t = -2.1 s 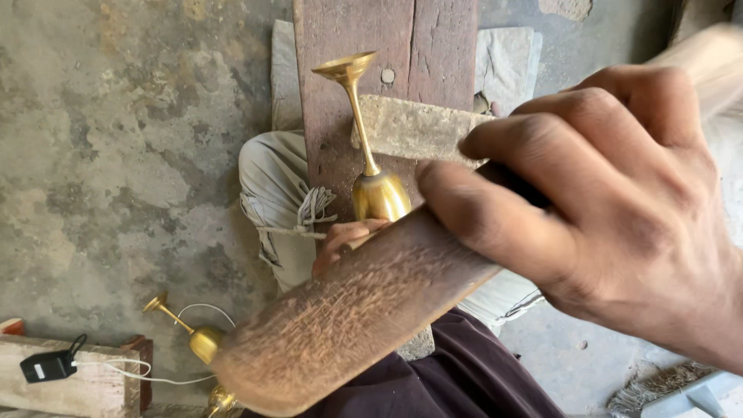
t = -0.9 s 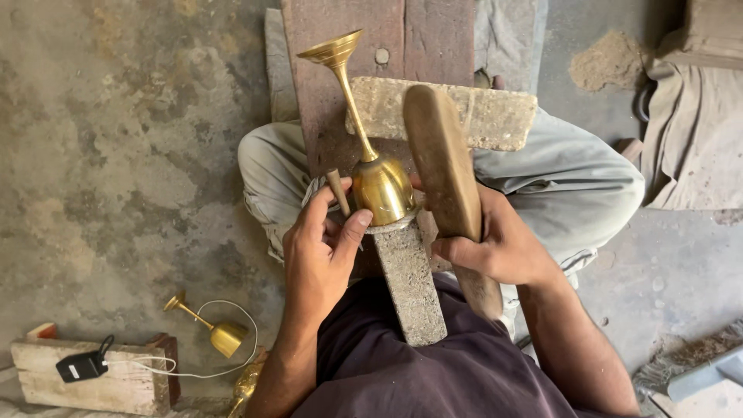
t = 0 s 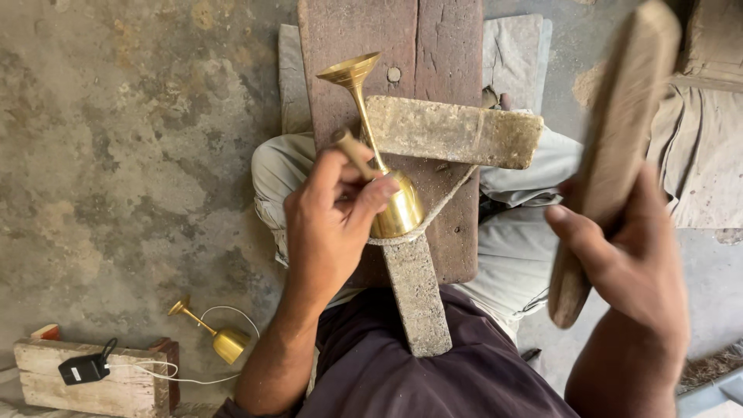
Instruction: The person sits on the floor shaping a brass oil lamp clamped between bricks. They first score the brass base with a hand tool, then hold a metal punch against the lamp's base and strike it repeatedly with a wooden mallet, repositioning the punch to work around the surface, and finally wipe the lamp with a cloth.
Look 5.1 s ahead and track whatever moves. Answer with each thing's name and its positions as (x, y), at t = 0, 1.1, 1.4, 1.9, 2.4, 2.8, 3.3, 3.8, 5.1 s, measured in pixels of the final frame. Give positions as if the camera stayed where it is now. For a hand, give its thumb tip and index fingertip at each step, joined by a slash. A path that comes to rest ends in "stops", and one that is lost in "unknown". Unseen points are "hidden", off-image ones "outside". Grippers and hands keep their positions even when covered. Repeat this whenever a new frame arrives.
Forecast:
wooden mallet: (612, 163) (586, 98) (569, 72) (570, 66) (575, 105) (573, 161) (557, 213) (556, 215) (558, 208)
metal punch: (362, 163) (424, 130) (424, 127) (428, 133) (443, 140) (454, 145) (474, 166) (474, 175) (456, 183)
brass goblet-shaped lamp: (378, 163) (371, 125) (371, 125) (370, 127) (371, 130) (371, 133) (371, 138) (367, 141) (366, 148)
left hand: (393, 178)/(374, 159) (441, 154)/(419, 127) (443, 154)/(422, 126) (443, 158)/(425, 127) (449, 172)/(435, 138) (453, 179)/(444, 146) (452, 185)/(457, 169) (448, 191)/(466, 173) (423, 206)/(450, 187)
right hand: (559, 214)/(591, 168) (590, 88)/(563, 52) (594, 88)/(590, 37) (575, 90)/(590, 43) (582, 141)/(591, 90) (567, 177)/(586, 136) (559, 227)/(579, 185) (554, 231)/(579, 191) (558, 217)/(587, 179)

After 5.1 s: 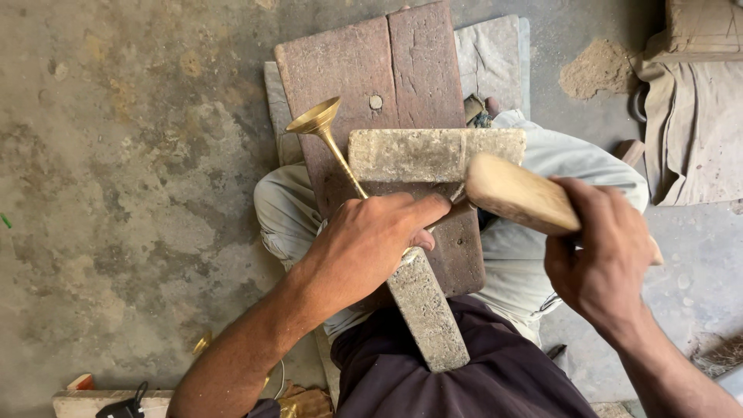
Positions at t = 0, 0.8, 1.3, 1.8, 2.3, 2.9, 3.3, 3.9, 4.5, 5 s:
wooden mallet: (557, 209) (638, 205) (589, 224) (571, 247) (505, 266) (487, 298) stops
metal punch: (447, 207) (428, 230) (412, 239) (372, 234) (340, 230) (365, 230) (371, 226) (370, 232) stops
brass goblet-shaped lamp: (355, 183) (354, 192) (353, 194) (354, 192) (361, 193) (383, 196) (392, 193) (391, 195) (382, 199) (388, 194)
pale stone brick: (435, 156) (435, 156) (435, 156) (435, 156) (435, 156) (435, 156) (404, 154) (372, 164) stops
left hand: (418, 232)/(441, 211) (406, 249)/(424, 219) (396, 256)/(410, 231) (398, 267)/(402, 238) (361, 244)/(354, 212) (384, 250)/(375, 214) stops
right hand: (555, 224)/(578, 184) (556, 238)/(593, 203) (556, 240)/(562, 199) (583, 273)/(584, 212) (457, 348)/(492, 268) (475, 241)/(528, 197) (430, 174)/(436, 97) (652, 220)/(664, 217) (527, 366)/(546, 386) (542, 353)/(572, 356)

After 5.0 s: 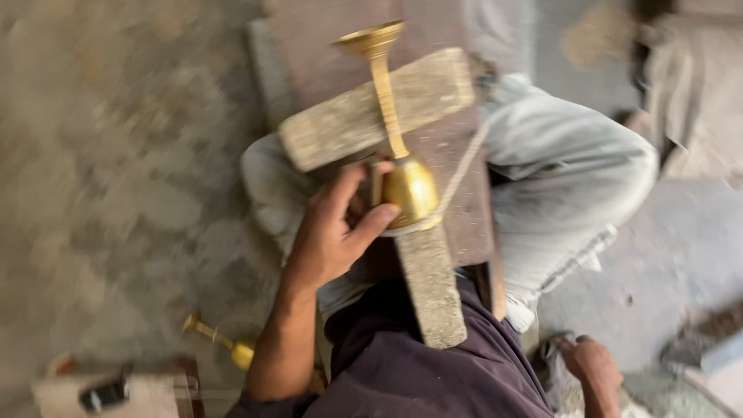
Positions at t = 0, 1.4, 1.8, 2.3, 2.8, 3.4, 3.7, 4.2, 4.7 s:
metal punch: (375, 189) hidden (313, 398) (305, 388) (292, 371) (355, 173) (401, 27) (448, 86) (424, 76)
brass goblet-shaped lamp: (397, 145) (396, 140) (396, 140) (396, 140) (396, 140) (396, 140) (397, 140) (406, 166) (399, 158)
orange cloth: (298, 383) (298, 383) (298, 383) (303, 390) (330, 289) (607, 124) (671, 96) (443, 140) (450, 105)
left hand: (393, 209)/(385, 170) (317, 359)/(300, 357) (336, 370)/(328, 385) (324, 375)/(304, 382) (329, 367)/(303, 366) (376, 154)/(359, 127) (397, 35)/(381, 21) (393, 82)/(396, 72) (378, 86)/(378, 76)
right hand: (544, 324)/(573, 327) (564, 170)/(563, 169) (542, 150)/(546, 142) (538, 160)/(549, 149) (438, 293)/(432, 253) (572, 172)/(566, 174) (682, 97)/(688, 69) (430, 130)/(418, 103) (401, 118)/(402, 91)

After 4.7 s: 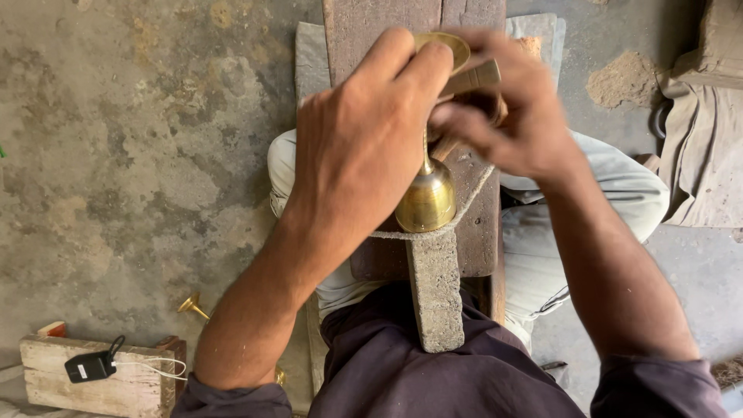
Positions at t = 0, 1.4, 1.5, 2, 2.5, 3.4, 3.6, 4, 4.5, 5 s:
wooden mallet: (497, 273) (497, 273) (497, 273) (497, 273) (546, 261) outside outside outside outside outside
metal punch: (464, 80) (376, 213) (376, 222) (354, 195) (370, 137) (374, 141) (372, 144) (373, 144) (371, 143) (378, 141)
brass goblet-shaped lamp: (426, 157) (418, 145) stops
orange cloth: (482, 110) (444, 102) stops
left hand: (423, 84)/(424, 75) (398, 221)/(388, 204) (401, 232)/(387, 217) (359, 204)/(353, 189) (395, 154)/(382, 127) (398, 157)/(390, 151) stops
right hand: (434, 119)/(439, 96) (407, 204)/(460, 164) (412, 201)/(455, 166) (510, 226)/(523, 210) (546, 276)/(559, 253) outside (484, 2)/outside outside outside outside

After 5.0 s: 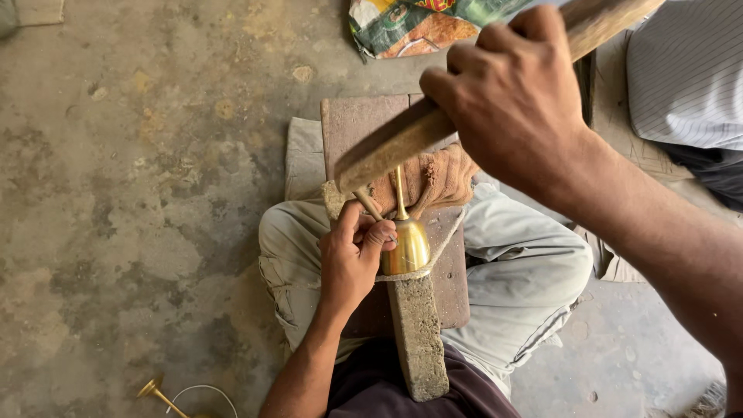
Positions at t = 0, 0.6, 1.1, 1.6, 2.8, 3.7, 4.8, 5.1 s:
wooden mallet: (499, 93) (444, 110) (434, 118) (461, 130) (481, 151) (622, 120) (435, 229) (459, 204)
metal punch: (371, 209) (370, 223) (373, 236) (376, 251) hidden hidden (368, 253) (353, 236)
brass goblet-shaped lamp: (402, 209) (402, 209) (402, 209) (402, 209) (402, 209) (402, 209) (397, 213) (396, 194)
left hand: (390, 221)/(379, 215) (392, 233)/(380, 228) (394, 245)/(386, 245) (393, 253)/(382, 251) (409, 259)/(397, 253) (424, 277)/(419, 269) (384, 268)/(373, 259) (376, 247)/(366, 238)
right hand: (450, 100)/(440, 92) (439, 104)/(422, 92) (426, 121)/(405, 109) (413, 152)/(403, 137) (461, 158)/(451, 145) (525, 195)/(521, 170) (451, 267)/(440, 223) (466, 258)/(472, 233)

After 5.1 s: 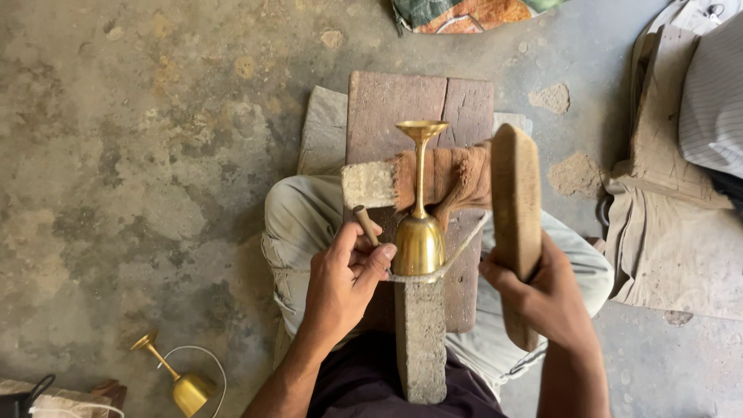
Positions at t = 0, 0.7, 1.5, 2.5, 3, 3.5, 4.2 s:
wooden mallet: (517, 232) (659, 137) (593, 175) (594, 195) (590, 216) (604, 218) (620, 231)
metal punch: (369, 230) (463, 181) (471, 196) (473, 200) (474, 214) (485, 214) (492, 227)
left hand: (392, 246)/(382, 234) (471, 205)/(456, 178) (478, 220)/(470, 185) (478, 228)/(470, 200) (475, 236)/(470, 204) (480, 240)/(477, 211) (480, 245)/(481, 223)
right hand: (486, 269)/(497, 243) (596, 216)/(617, 157) (603, 185)/(587, 154) (607, 210)/(589, 179) (609, 227)/(591, 195) (599, 249)/(602, 219) (585, 262)/(598, 234)

